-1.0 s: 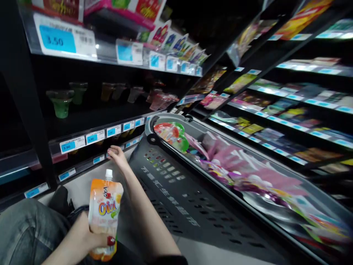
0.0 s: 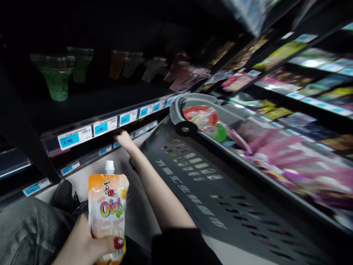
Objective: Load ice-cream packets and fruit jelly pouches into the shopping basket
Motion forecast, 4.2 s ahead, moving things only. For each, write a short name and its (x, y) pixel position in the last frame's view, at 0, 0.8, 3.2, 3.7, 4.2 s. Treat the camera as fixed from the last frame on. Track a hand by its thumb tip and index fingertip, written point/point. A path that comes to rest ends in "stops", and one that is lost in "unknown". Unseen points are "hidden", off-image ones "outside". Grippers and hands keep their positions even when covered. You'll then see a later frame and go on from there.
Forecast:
orange jelly pouch with pale center: (108, 215) outside hidden hidden hidden
left hand: (125, 241)/(122, 220) outside unknown
right hand: (112, 134)/(111, 133) outside/(136, 260) unknown

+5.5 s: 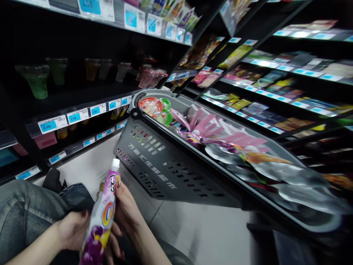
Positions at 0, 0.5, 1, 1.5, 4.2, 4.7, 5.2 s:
purple grape jelly pouch: (102, 219) (103, 196) (103, 199) (102, 200) hidden hidden hidden
left hand: (86, 214)/(116, 228) (104, 212)/(101, 189) (104, 213)/(101, 192) (101, 203)/(102, 192) (101, 223)/(106, 213) unknown

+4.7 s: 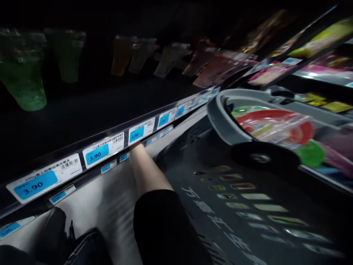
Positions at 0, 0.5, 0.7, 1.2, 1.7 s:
orange and yellow jelly pouch: hidden (145, 211) outside outside outside

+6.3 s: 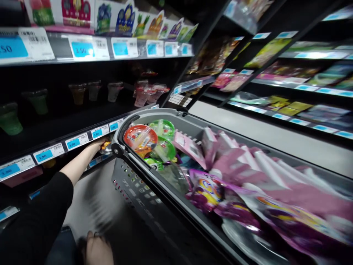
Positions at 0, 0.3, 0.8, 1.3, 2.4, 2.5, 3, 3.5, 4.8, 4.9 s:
orange jelly pouch: hidden (92, 183) (79, 227) (67, 237) (68, 244) (68, 244) (69, 243) (71, 243) (77, 236) (79, 237)
orange and yellow jelly pouch: hidden (84, 187) (68, 222) (53, 228) (49, 231) (50, 231) (51, 231) (51, 230) (52, 224) (51, 223)
left hand: (110, 136)/(112, 140) (89, 186)/(95, 174) (71, 215)/(71, 194) (63, 243)/(69, 214) (64, 248)/(66, 217) (64, 245)/(67, 217) (64, 243)/(69, 215) (65, 244)/(68, 215) (58, 229)/(61, 208) (57, 228)/(60, 208)
right hand: (89, 250)/(88, 234) (108, 223)/(101, 224) (76, 238)/(87, 212) (67, 240)/(71, 220) (57, 254)/(71, 225) (59, 252)/(71, 226) (64, 247)/(74, 226) (69, 243)/(76, 229) (72, 254)/(78, 230) (76, 254)/(79, 232)

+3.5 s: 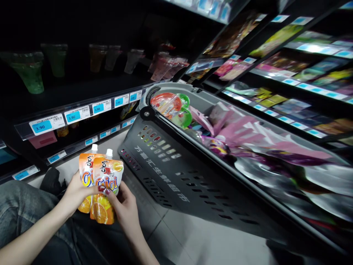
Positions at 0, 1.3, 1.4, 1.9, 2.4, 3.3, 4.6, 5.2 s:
orange jelly pouch: (106, 189) (112, 184) (115, 184) (149, 206) (116, 204) (110, 202) hidden (209, 124)
orange and yellow jelly pouch: (86, 181) (86, 176) (86, 176) (88, 180) (86, 194) (87, 189) (88, 185) (103, 203)
left hand: (103, 189)/(98, 171) (96, 179)/(90, 166) (95, 177)/(90, 166) (95, 179)/(90, 170) (91, 189)/(89, 178) (92, 182)/(88, 175) (93, 185)/(94, 170) (109, 206)/(112, 190)
right hand: (107, 188)/(106, 181) (113, 193)/(110, 180) (117, 193)/(112, 181) (143, 203)/(134, 212) (123, 201)/(96, 216) (104, 205)/(102, 191) (190, 99)/(197, 111) (119, 184)/(113, 183)

